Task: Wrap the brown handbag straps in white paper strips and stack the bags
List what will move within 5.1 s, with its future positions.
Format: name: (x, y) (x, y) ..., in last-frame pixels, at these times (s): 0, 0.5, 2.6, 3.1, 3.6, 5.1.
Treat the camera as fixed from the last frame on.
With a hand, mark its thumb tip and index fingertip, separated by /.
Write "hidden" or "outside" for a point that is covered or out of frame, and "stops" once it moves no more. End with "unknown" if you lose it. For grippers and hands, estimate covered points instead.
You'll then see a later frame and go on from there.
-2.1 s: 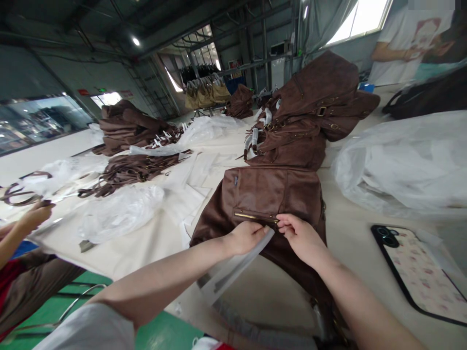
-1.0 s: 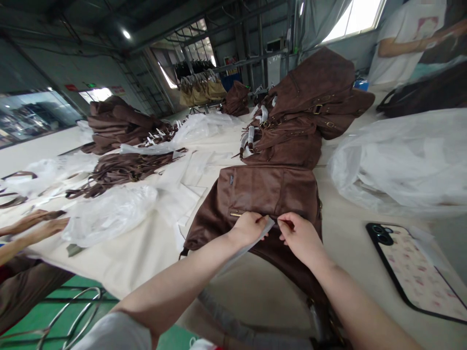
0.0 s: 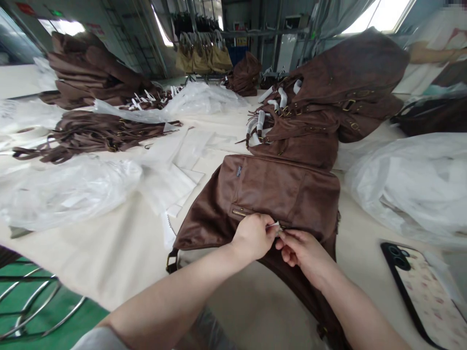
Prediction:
long white paper strip: (276, 228) (278, 229) (266, 221) (271, 226) (276, 230) (230, 294)
left hand: (277, 226)/(274, 233) (274, 240)/(275, 241) (276, 236)/(274, 244) (271, 236)/(272, 247) (273, 237)/(271, 249) (279, 234)/(276, 246)

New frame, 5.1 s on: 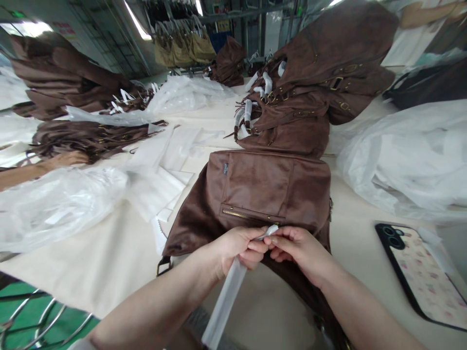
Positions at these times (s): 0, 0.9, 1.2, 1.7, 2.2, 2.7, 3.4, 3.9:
long white paper strip: (230, 290) (275, 226) (276, 227) (234, 287) (232, 284) (259, 282) (331, 273) (331, 273)
left hand: (269, 228)/(266, 241) (270, 239)/(268, 245) (266, 248)/(267, 246) (271, 237)/(274, 248) (269, 240)/(270, 244) (280, 243)/(292, 285) (195, 211)/(212, 216) (178, 185)/(197, 190)
right hand: (268, 238)/(266, 242) (281, 232)/(278, 245) (275, 232)/(276, 254) (274, 235)/(277, 250) (274, 233)/(274, 247) (279, 234)/(270, 239) (332, 210)/(326, 220) (316, 214)/(314, 221)

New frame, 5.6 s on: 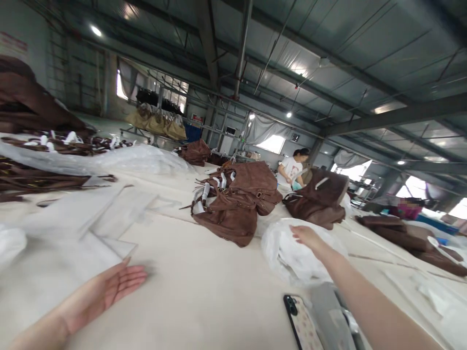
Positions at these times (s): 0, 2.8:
left hand: (132, 265)/(141, 268) (115, 297)/(118, 293)
right hand: (288, 223)/(289, 231) (252, 321)/(251, 290)

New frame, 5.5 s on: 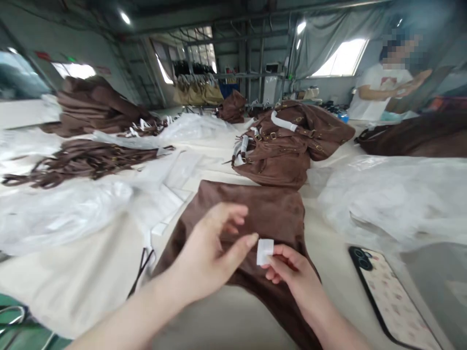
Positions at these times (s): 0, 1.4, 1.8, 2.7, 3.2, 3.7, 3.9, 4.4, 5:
small white paper piece: (265, 252) (249, 258) (249, 257) (251, 253) (255, 254) (255, 258) (257, 254) (253, 253) (252, 247)
left hand: (254, 243)/(248, 229) (254, 261)/(249, 260) (251, 259)/(248, 262) (253, 255)/(258, 263) (257, 248)/(257, 260) (257, 252)/(261, 260) (254, 251)/(262, 254) (254, 253)/(261, 259) (248, 247)/(254, 253)
right hand: (267, 254)/(264, 255) (265, 253)/(265, 259) (264, 255)/(264, 260) (263, 264)/(257, 263) (260, 259)/(256, 269) (259, 254)/(257, 263) (260, 253)/(258, 262) (262, 255)/(256, 258) (252, 248)/(251, 258)

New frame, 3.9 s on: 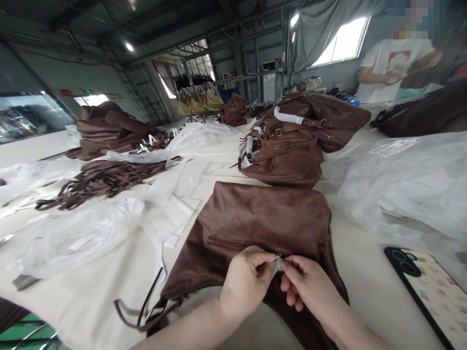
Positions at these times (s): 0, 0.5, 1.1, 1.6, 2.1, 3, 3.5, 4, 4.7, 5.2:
small white paper piece: (276, 264) (271, 264) (270, 256) (269, 261) (269, 265) (271, 259) (271, 258) (269, 260) (270, 265) (270, 269)
left hand: (272, 261)/(281, 264) (273, 264)/(281, 271) (265, 257)/(272, 264) (272, 279)/(276, 267) (270, 257)/(273, 275) (275, 266)/(272, 269) (275, 266)/(271, 261) (265, 263)/(272, 268) (266, 268)/(273, 266) (268, 274)/(274, 279)
right hand: (279, 263)/(278, 273) (282, 266)/(275, 268) (269, 258)/(269, 269) (273, 262)/(273, 278) (271, 258)/(270, 275) outside unknown

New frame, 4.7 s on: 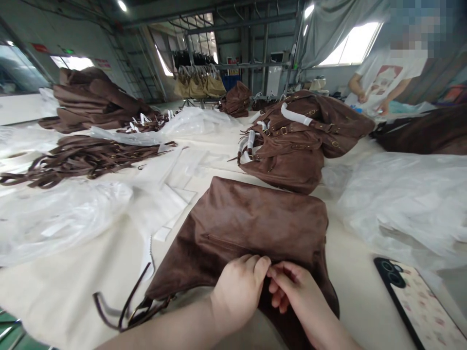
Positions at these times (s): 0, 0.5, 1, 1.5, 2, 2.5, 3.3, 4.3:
small white paper piece: (268, 269) (268, 274) (271, 270) (266, 267) (272, 266) (272, 277) (284, 268) hidden
left hand: (263, 272)/(270, 270) (266, 280)/(271, 285) (265, 278)/(274, 279) (266, 271)/(264, 279) (266, 281)/(277, 280) (259, 260)/(267, 257) (273, 258)/(273, 255) (271, 252)/(276, 246)
right hand: (268, 268)/(267, 280) (266, 275)/(262, 288) (274, 275)/(275, 286) (276, 270)/(277, 286) (275, 271)/(274, 288) (277, 290)/(268, 286) (293, 271)/(288, 277) (283, 274)/(282, 281)

